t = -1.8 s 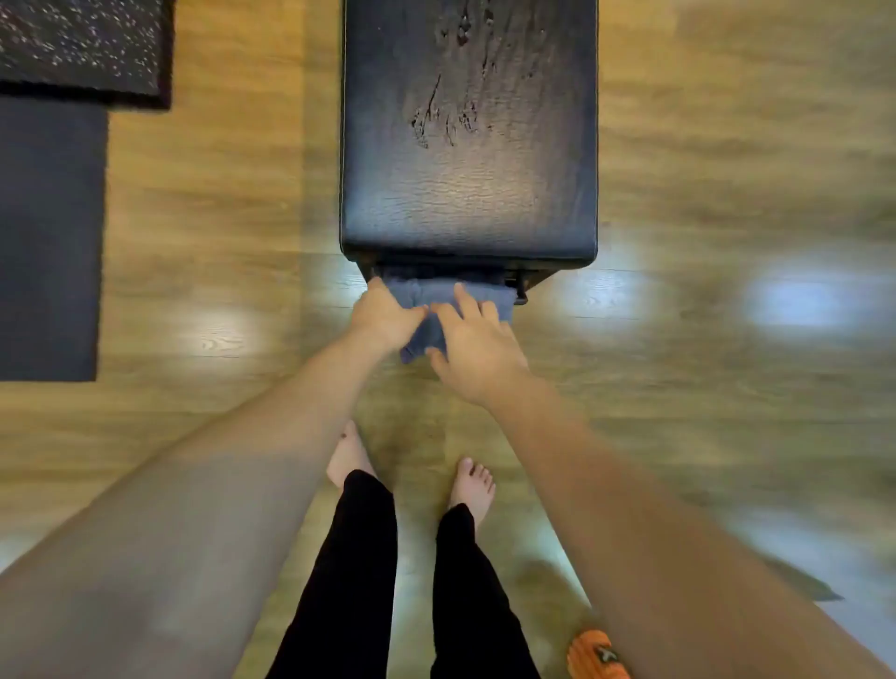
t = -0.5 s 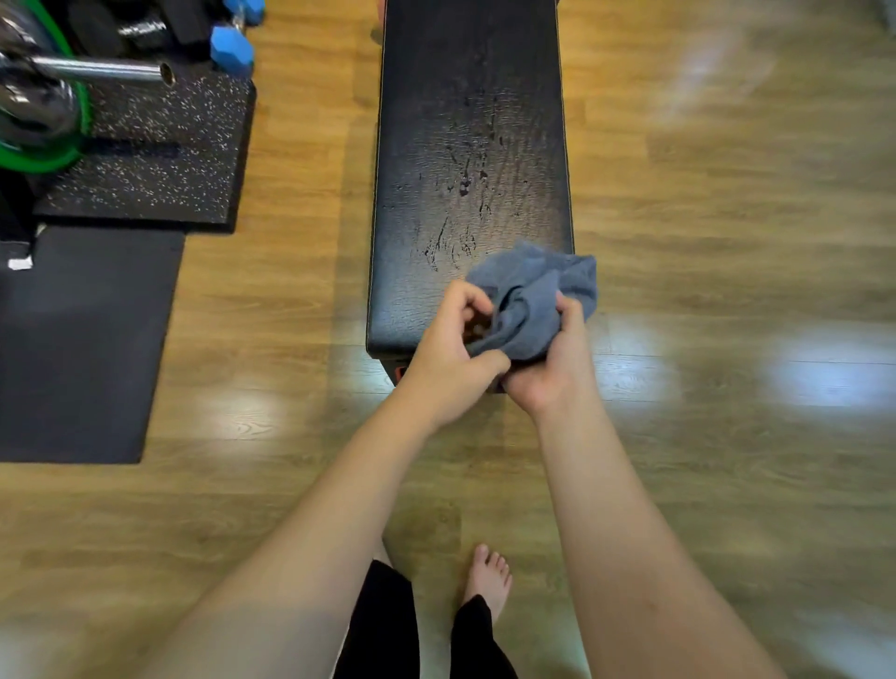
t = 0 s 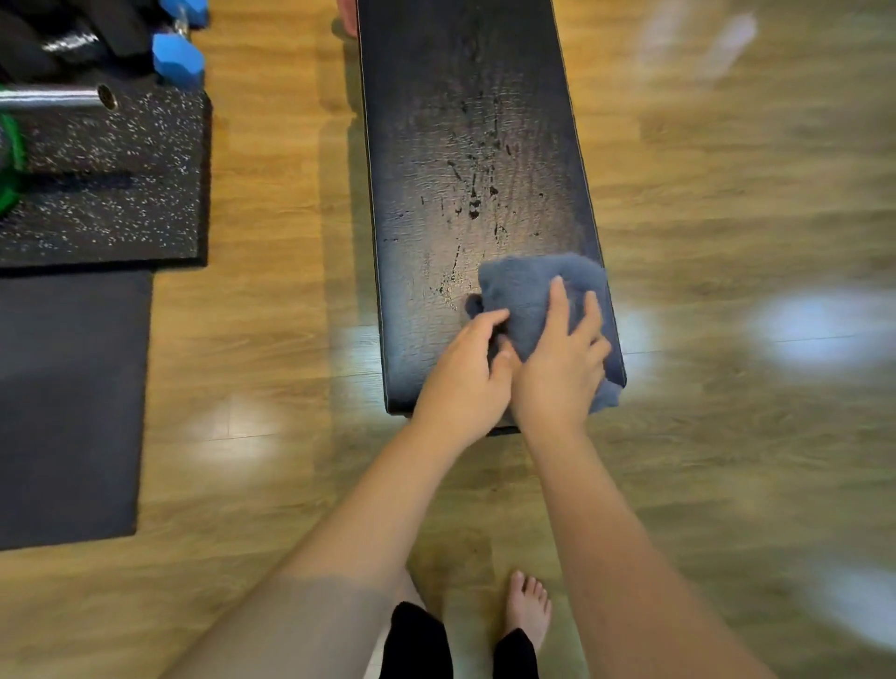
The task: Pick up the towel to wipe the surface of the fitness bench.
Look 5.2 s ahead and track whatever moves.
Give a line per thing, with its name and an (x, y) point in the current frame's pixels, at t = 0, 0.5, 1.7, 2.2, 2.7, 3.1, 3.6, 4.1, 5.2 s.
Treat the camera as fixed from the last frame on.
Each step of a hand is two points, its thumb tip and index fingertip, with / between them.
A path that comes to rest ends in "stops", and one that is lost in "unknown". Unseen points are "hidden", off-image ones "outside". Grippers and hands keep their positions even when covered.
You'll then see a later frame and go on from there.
blue-gray towel: (540, 305) (544, 312) (513, 319) (459, 321) (567, 313) (421, 321) (544, 291) (491, 280) (526, 279)
left hand: (505, 350)/(507, 313) (521, 299)/(531, 289) (473, 256)/(481, 268) (445, 213)/(453, 243) (431, 236)/(423, 269) (409, 223)/(421, 244) (432, 228)/(430, 253) (421, 167)/(400, 196) (396, 161)/(372, 186)
right hand: (505, 337)/(560, 282) (502, 326)/(524, 306) (473, 311)/(519, 289) (417, 320)/(461, 291) (547, 303)/(588, 290) (375, 322)/(414, 292) (519, 278)/(558, 265) (466, 272)/(502, 247) (501, 266)/(543, 252)

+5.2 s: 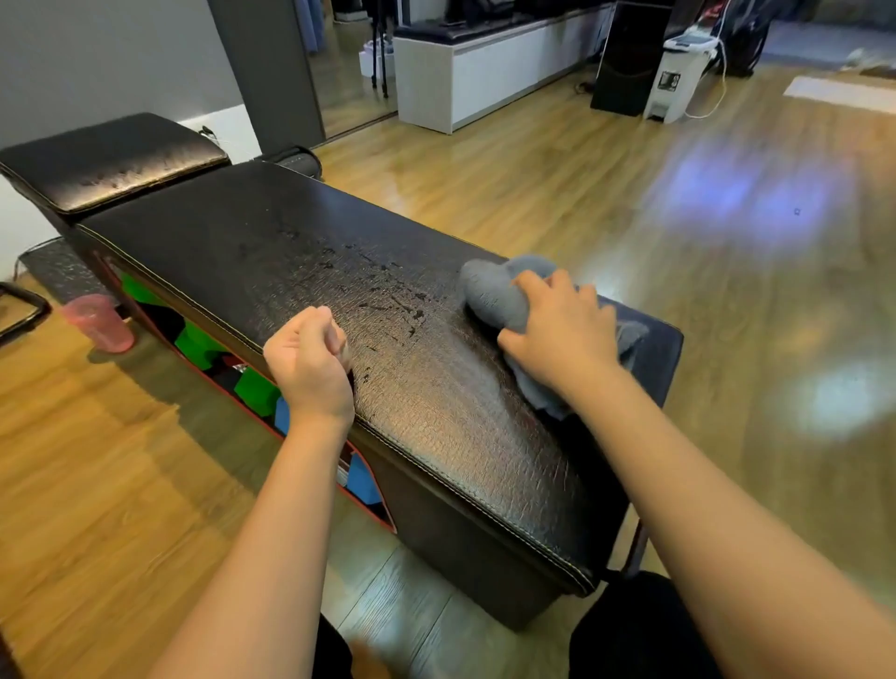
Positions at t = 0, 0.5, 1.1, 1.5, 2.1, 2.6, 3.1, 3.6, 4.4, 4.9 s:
blue-gray towel: (532, 325) (515, 353) (515, 444) (605, 324) (589, 345) (483, 458) (494, 336) (485, 294) (457, 267) (356, 342)
left hand: (332, 316)/(331, 352) (385, 317)/(371, 361) (416, 332)/(391, 370) (427, 337)/(399, 378) (445, 354)/(412, 386) (381, 321)/(361, 364) (366, 319)/(354, 363) (312, 308)/(317, 347) (280, 263)/(258, 304) (286, 265)/(261, 300)
right hand: (502, 335)/(520, 294) (494, 366)/(501, 318) (497, 482)/(493, 411) (583, 333)/(604, 299) (566, 351)/(580, 309) (455, 519)/(458, 439) (462, 352)/(480, 309) (460, 301)/(473, 264) (431, 272)/(445, 240) (332, 370)/(339, 327)

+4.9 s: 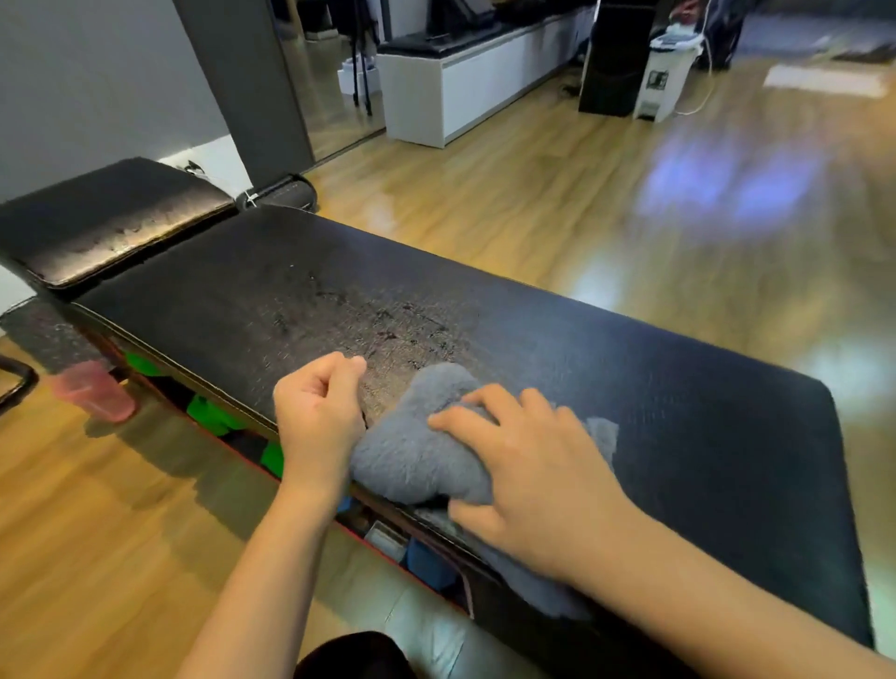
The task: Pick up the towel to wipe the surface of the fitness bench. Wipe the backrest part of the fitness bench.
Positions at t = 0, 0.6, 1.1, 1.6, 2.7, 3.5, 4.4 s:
blue-gray towel: (469, 455) (434, 445) (494, 302) (439, 381) (465, 378) (453, 306) (406, 314)
left hand: (362, 359)/(337, 409) (311, 351)/(296, 405) (317, 345)/(295, 392) (291, 333)/(271, 382) (328, 349)/(303, 398) (290, 347)/(274, 397) (222, 318)/(196, 356)
right hand: (452, 504)/(438, 432) (402, 520)/(400, 434) (465, 317)/(483, 278) (417, 403)/(418, 348) (376, 413)/(416, 306) (415, 310)/(421, 266) (369, 333)/(371, 285)

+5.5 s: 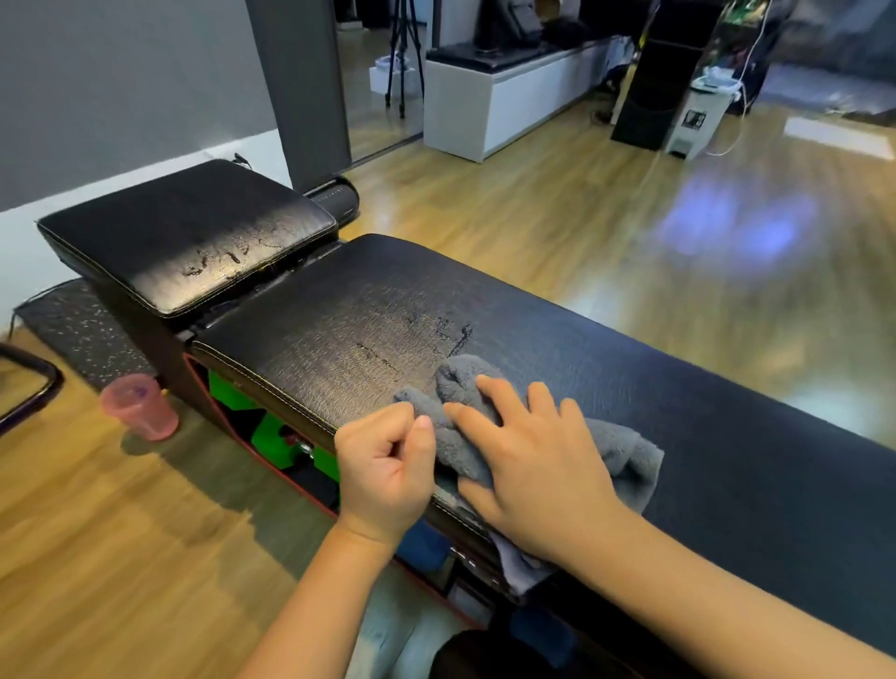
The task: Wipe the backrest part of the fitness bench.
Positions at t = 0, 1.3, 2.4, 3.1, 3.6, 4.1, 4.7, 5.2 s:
blue-gray towel: (518, 451) (531, 323) (428, 400) (444, 275) (425, 372) (448, 324) (543, 316) (496, 374)
left hand: (416, 407)/(394, 461) (366, 378)/(358, 433) (326, 308)/(300, 353) (320, 320)/(286, 351) (314, 318)/(281, 347) (319, 321)/(286, 347) (368, 344)/(329, 367) (337, 333)/(308, 362)
right hand: (467, 483)/(462, 411) (494, 328)/(507, 287) (392, 441)/(384, 380) (412, 279)/(427, 247) (385, 390)/(386, 334) (408, 342)/(416, 293) (505, 320)/(522, 284) (462, 383)/(465, 331)

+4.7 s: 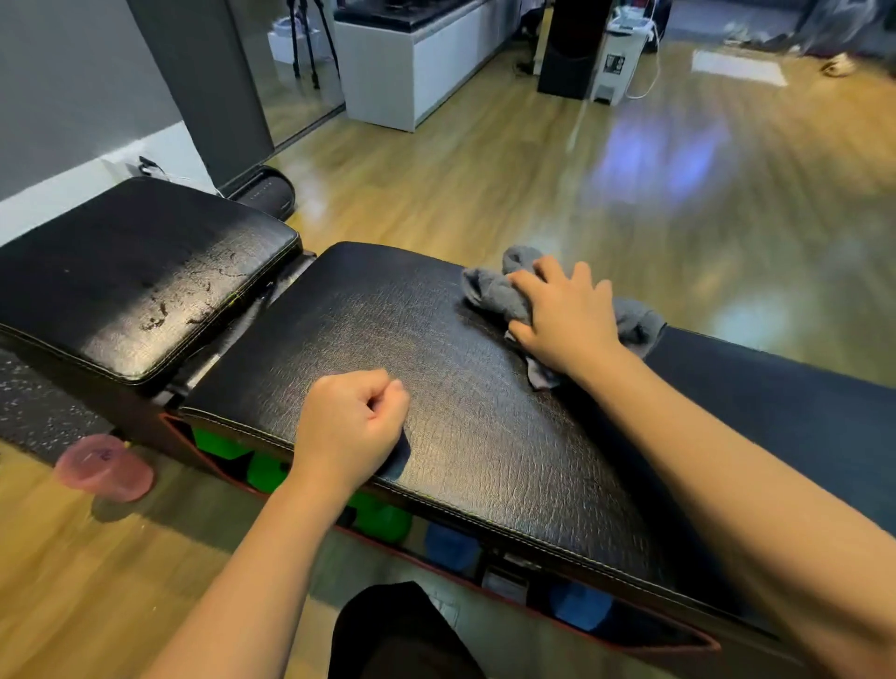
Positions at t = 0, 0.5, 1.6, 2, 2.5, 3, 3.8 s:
blue-gray towel: (549, 311) (523, 383) (370, 322) (355, 326) (295, 367) (315, 286) (302, 253)
left hand: (395, 382)/(360, 418) (362, 379)/(342, 421) (229, 344)/(221, 388) (194, 334)/(188, 366) (110, 320)/(119, 369) (90, 336)/(112, 395) (120, 313)/(128, 362)
right hand: (512, 321)/(522, 280) (491, 400)/(480, 343) (343, 350)/(337, 302) (326, 346)/(319, 303) (256, 404)/(237, 363) (276, 307)/(259, 271) (272, 268)/(277, 254)

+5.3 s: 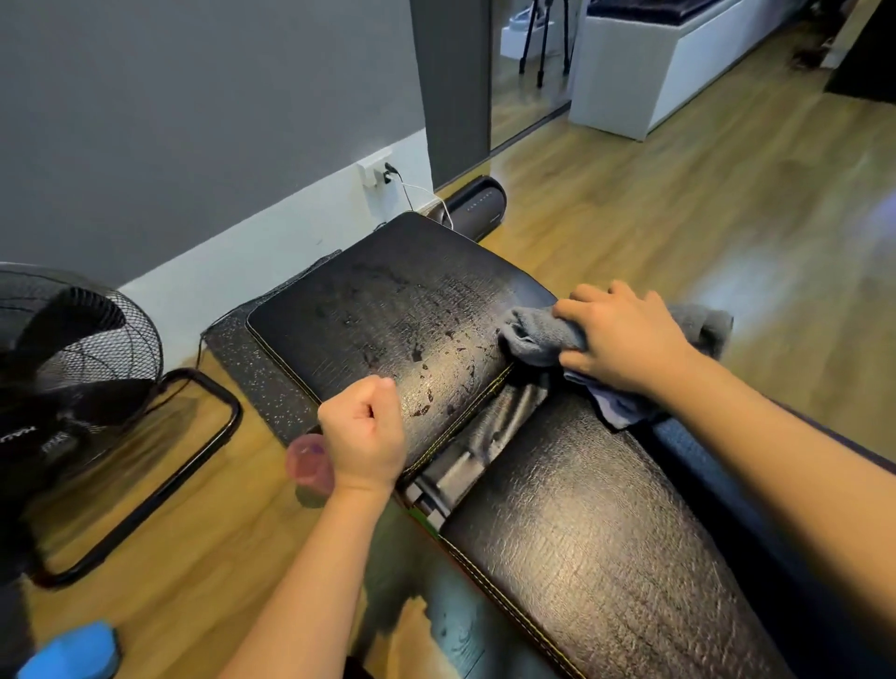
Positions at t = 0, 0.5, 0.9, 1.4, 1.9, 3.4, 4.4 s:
blue-gray towel: (605, 350) (596, 366) (525, 325) (415, 381) (495, 298) (423, 251) (373, 302)
left hand: (382, 374)/(377, 419) (404, 383)/(381, 423) (394, 378)/(369, 416) (339, 345)/(336, 394) (344, 339)/(333, 385) (295, 312)/(293, 355) (273, 282)/(293, 279)
right hand: (558, 355)/(555, 316) (558, 378)/(560, 333) (509, 320)/(527, 267) (358, 410)/(393, 336) (457, 295)/(485, 249) (394, 254)/(412, 225) (340, 313)/(350, 273)

